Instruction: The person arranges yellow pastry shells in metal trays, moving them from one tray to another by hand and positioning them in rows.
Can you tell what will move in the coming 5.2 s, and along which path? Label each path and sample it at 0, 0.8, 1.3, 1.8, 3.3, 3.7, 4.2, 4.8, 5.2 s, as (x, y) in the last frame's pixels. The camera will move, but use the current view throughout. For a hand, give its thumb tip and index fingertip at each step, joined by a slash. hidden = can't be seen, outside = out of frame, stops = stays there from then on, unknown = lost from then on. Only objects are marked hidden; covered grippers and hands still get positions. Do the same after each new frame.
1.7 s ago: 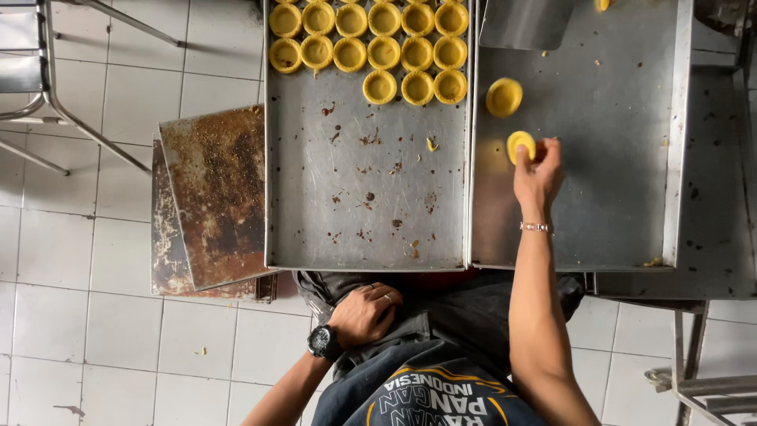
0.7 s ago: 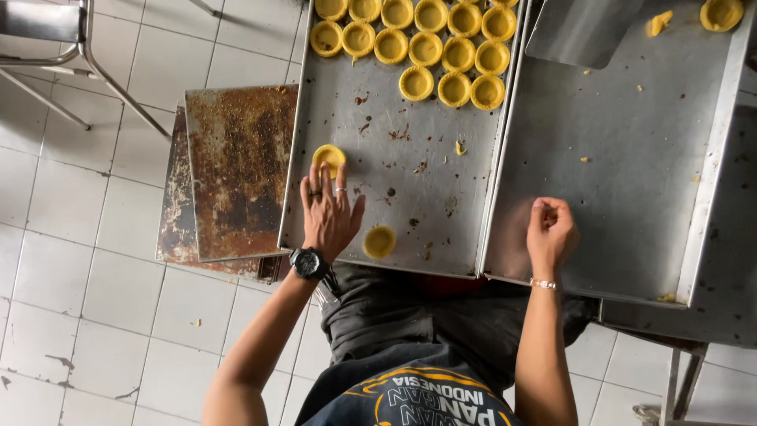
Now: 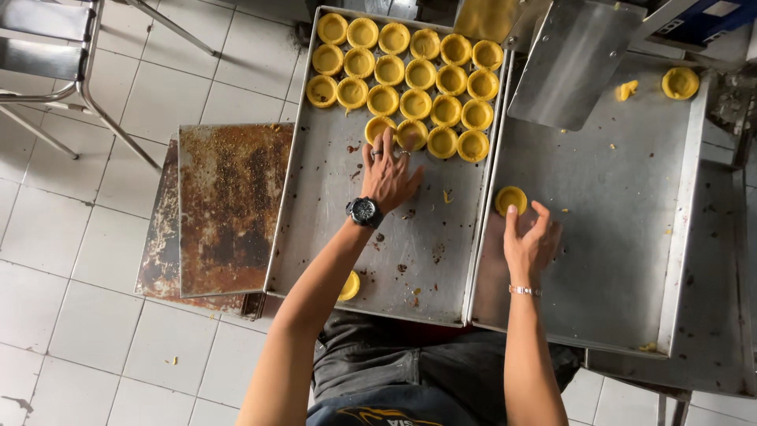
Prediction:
yellow pastry shell: (347, 285) (290, 254) (309, 148) (316, 122) stops
yellow pastry shell: (510, 201) (510, 201) (342, 143) (349, 126) stops
yellow pastry shell: hidden hidden (562, 82) (530, 165) (361, 255) (435, 177) stops
yellow pastry shell: hidden hidden hidden (588, 23) (397, 250) (467, 177) stops
yellow pastry shell: hidden hidden hidden hidden (510, 216) (505, 260) (446, 271) (373, 238) (348, 212)
left hand: (426, 168)/(408, 148) (331, 291)/(311, 263) (350, 174)/(331, 141) (351, 151)/(342, 118) (396, 277)/(392, 249) (472, 205)/(468, 178) (433, 249)/(445, 230) (375, 276)/(372, 248) (358, 247)/(348, 215)
right hand: (511, 211)/(533, 206) (532, 217)/(531, 215) (555, 139)/(565, 142) (528, 164)/(527, 168) (461, 226)/(466, 232) (514, 237)/(522, 241) (484, 253)/(489, 243) (536, 169)/(540, 169) (514, 160)/(532, 155)

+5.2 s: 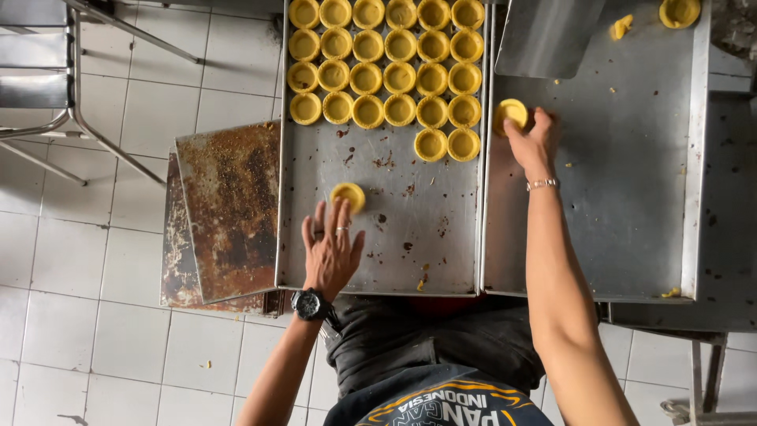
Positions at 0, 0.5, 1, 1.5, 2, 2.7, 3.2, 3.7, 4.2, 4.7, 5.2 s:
yellow pastry shell: (347, 198) (311, 224) (345, 214) (367, 142) stops
yellow pastry shell: (510, 116) (377, 266) (379, 217) (400, 142) stops
yellow pastry shell: hidden (511, 203) (511, 203) (511, 203) (374, 264) (318, 244) (330, 254) (346, 262) (301, 195) (299, 143) (301, 143)
yellow pastry shell: hidden hidden hidden (530, 87) (513, 173) (302, 265) (302, 265) (302, 265) (326, 206) (329, 143) (337, 141)
yellow pastry shell: hidden hidden hidden hidden hidden hidden (505, 179) (486, 222) (430, 272) stops
left hand: (361, 231)/(346, 200) (348, 251)/(323, 228) (376, 232)/(373, 209) (407, 167)/(399, 135) (397, 286)/(386, 281) (317, 275)/(305, 247) (353, 299)/(353, 270) (372, 313)/(372, 280) (345, 223)/(334, 195) (350, 160)/(327, 138) (343, 137)/(326, 111)
right hand: (511, 120)/(530, 112) (519, 173)/(540, 170) (490, 232)/(496, 223) (507, 216)/(506, 214) (511, 183)/(532, 172) (497, 218)/(499, 214) (523, 167)/(541, 156) (494, 218)/(501, 210) (503, 216)/(504, 224) (542, 184)/(553, 180) (519, 183)/(528, 182)

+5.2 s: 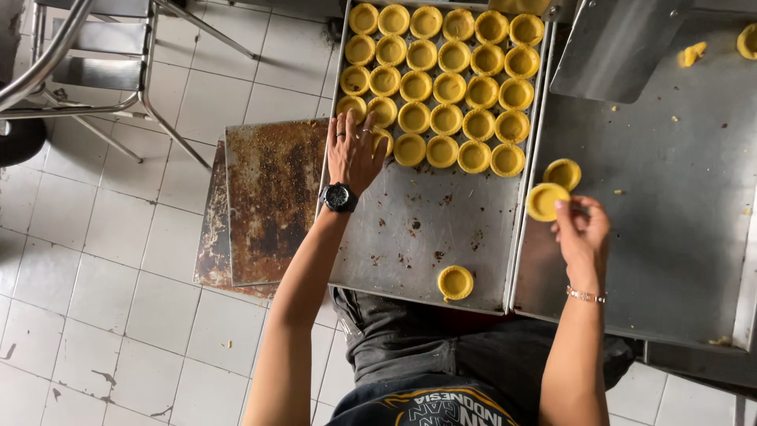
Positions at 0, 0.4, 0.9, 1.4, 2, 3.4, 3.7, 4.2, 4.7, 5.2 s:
yellow pastry shell: (455, 282) (455, 282) (453, 276) (499, 189) stops
yellow pastry shell: (563, 174) (558, 195) (430, 210) (466, 188) stops
yellow pastry shell: (546, 201) (440, 246) (380, 235) (426, 198) (432, 183) stops
yellow pastry shell: hidden hidden hidden hidden (555, 187) (416, 230) (395, 182) (402, 176) stops
left hand: (385, 138)/(372, 112) (415, 203)/(414, 183) (411, 271)/(400, 235) (462, 226)/(463, 197) (406, 142)/(402, 121) (424, 266)/(428, 237) (418, 222)/(411, 188) (432, 215)/(429, 183) (390, 181)/(378, 148) (395, 192)/(384, 161)
right hand: (559, 202)/(568, 202) (562, 201)/(580, 199) (441, 289)/(443, 282) (478, 194)/(495, 177) (560, 186)/(582, 174) (453, 208)/(475, 179) (424, 213)/(434, 182) (461, 216)/(479, 190) (488, 252)/(512, 225) (489, 253)/(513, 226)

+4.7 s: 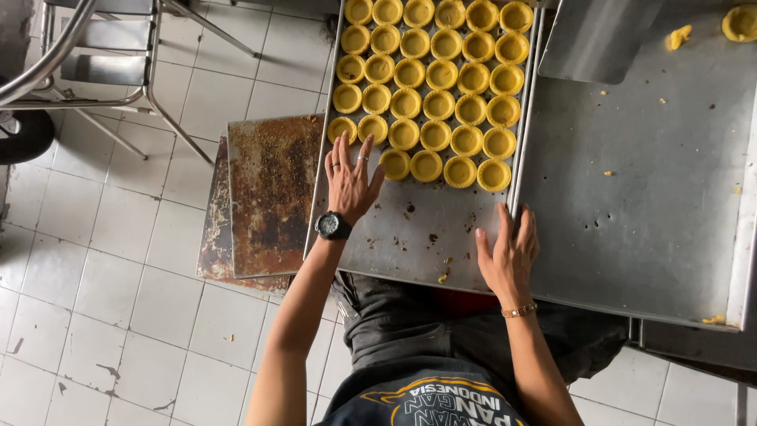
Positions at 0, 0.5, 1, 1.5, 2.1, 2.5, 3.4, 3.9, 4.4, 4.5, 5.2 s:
yellow pastry shell: hidden hidden hidden hidden hidden hidden hidden (610, 24) (429, 248) (410, 252) (356, 164)
left hand: (383, 166)/(370, 134) (388, 178)/(377, 146) (376, 166)/(353, 133) (443, 281)/(447, 257) (437, 268)/(442, 251) (436, 267)/(443, 250) (435, 268)/(443, 251) (438, 269)/(442, 251) (432, 244)/(431, 219) (414, 248)/(421, 234) (389, 207)/(369, 167)
right hand: (479, 233)/(502, 206) (480, 235)/(503, 208) (479, 235)/(503, 208) (479, 233)/(501, 205) (478, 232)/(501, 205) (479, 232)/(501, 204) (569, 135)/(563, 131) (599, 91)/(576, 92) (511, 172)/(511, 164) (566, 132)/(558, 134) (553, 169)/(550, 172)

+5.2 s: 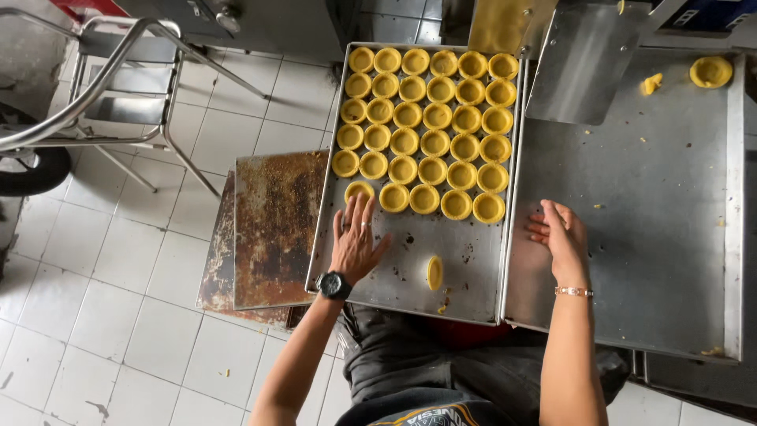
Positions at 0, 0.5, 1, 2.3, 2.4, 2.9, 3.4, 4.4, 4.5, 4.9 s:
yellow pastry shell: (434, 272) (414, 290) (335, 204) (343, 186) stops
yellow pastry shell: hidden (602, 23) (484, 242) (482, 235) stops
yellow pastry shell: hidden hidden hidden (533, 197) (533, 197) (502, 236) (483, 247) (445, 268) (440, 263) (374, 252)
yellow pastry shell: hidden hidden hidden hidden hidden (506, 132) (506, 132) (531, 161) (541, 163) (405, 265)
left hand: (391, 235)/(371, 197) (414, 290)/(417, 268) (367, 231)/(341, 202) (427, 231)/(406, 197) (433, 232)/(411, 197) (425, 230)/(405, 196) (384, 223)/(375, 197) (442, 285)/(438, 273) (432, 289)/(435, 270) (396, 288)/(390, 259)
right hand: (545, 200)/(543, 203) (583, 142)/(557, 141) (505, 205)/(503, 213) (558, 175)/(585, 171) (546, 180)/(568, 176) (514, 229)/(522, 225) (388, 226)/(402, 196) (538, 168)/(555, 165) (555, 171)/(568, 170) (545, 169)/(570, 168)

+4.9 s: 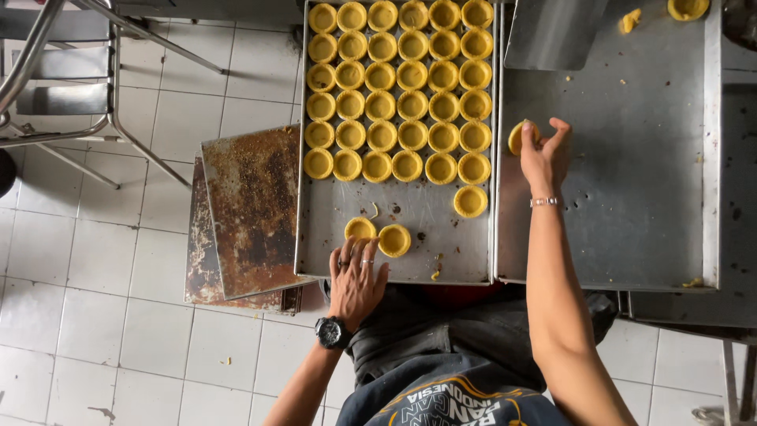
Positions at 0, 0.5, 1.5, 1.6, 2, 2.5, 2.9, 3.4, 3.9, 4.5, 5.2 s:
yellow pastry shell: (360, 231) (332, 209) (365, 216) (368, 210) (380, 196) stops
yellow pastry shell: (394, 240) (370, 222) (397, 211) (402, 209) (412, 195) stops
yellow pastry shell: (522, 138) (490, 180) (443, 197) stops
yellow pastry shell: hidden hidden (519, 177) (519, 177) (519, 177) (519, 177) (521, 185) (437, 260) (387, 249) (348, 194) (348, 194)
yellow pastry shell: hidden hidden hidden hidden (533, 145) (563, 169) (437, 252) (372, 242) (346, 245) (317, 193) (318, 193)
yellow pastry shell: hidden hidden hidden hidden hidden hidden (527, 170) (527, 170) (527, 170) (527, 170) (344, 247)
yellow pastry shell: hidden hidden hidden hidden hidden hidden hidden hidden hidden (554, 33) (519, 195)
left hand: (387, 265)/(377, 237) (369, 243)/(363, 214) (411, 244)/(403, 211) (415, 237)/(407, 203) (426, 222)/(419, 190) (424, 222)/(416, 188) (432, 284)/(435, 261) (397, 272)/(388, 245) (387, 271)/(381, 244) (363, 216)/(343, 186) (366, 278)/(348, 256)
right hand: (528, 125)/(552, 122) (495, 174)/(507, 166) (435, 221)/(452, 191) (434, 219)/(452, 190) (543, 133)/(563, 123) (567, 165)/(586, 161) (520, 188)/(538, 178) (484, 200)/(496, 187) (527, 172)/(551, 156) (544, 156)/(545, 155) (527, 192)/(532, 184)

